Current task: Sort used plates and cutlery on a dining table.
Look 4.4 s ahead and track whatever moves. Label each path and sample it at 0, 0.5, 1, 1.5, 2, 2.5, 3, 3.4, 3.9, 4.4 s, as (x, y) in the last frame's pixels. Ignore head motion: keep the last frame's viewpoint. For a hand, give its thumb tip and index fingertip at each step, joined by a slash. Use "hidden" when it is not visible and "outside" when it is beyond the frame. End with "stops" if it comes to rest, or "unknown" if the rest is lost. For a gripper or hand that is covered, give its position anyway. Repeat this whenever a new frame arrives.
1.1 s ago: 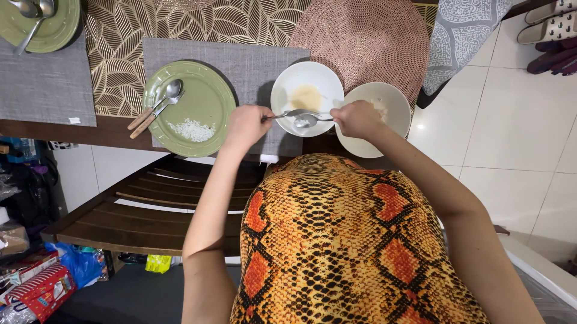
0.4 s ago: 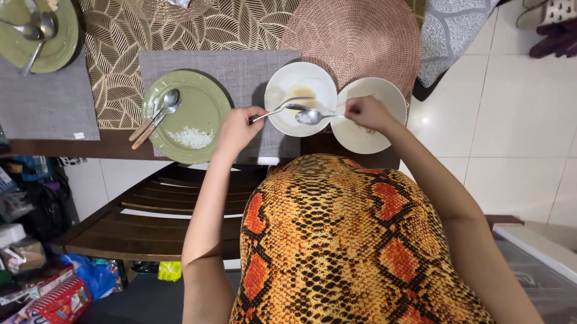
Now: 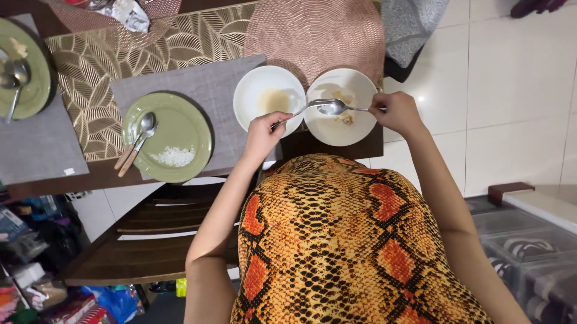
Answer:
metal fork and spoon pair: (302, 110) (322, 118) (330, 113) (323, 124) (254, 124) (256, 115) (267, 116) (274, 119) (279, 115) (283, 107)
metal spoon: (347, 108) (362, 106) (364, 109) (364, 98) (308, 103) (279, 108) (273, 112) (279, 121) (286, 118) (289, 111)
left hand: (283, 124)/(289, 115) (302, 132)/(308, 123) (309, 128)/(314, 119) (304, 137)/(310, 128) (260, 142)/(265, 137) (266, 128)/(264, 121) (281, 130)/(277, 124) (248, 126)/(228, 114) (244, 114)/(236, 102) (249, 107)/(241, 95)
right hand: (371, 110)/(373, 107) (383, 108)/(388, 107) (383, 111)/(388, 110) (385, 103)/(392, 103) (331, 106)/(330, 103) (290, 126)/(284, 110) (283, 131)/(280, 118) (288, 107)/(291, 77) (302, 89)/(300, 72) (304, 85)/(306, 67)

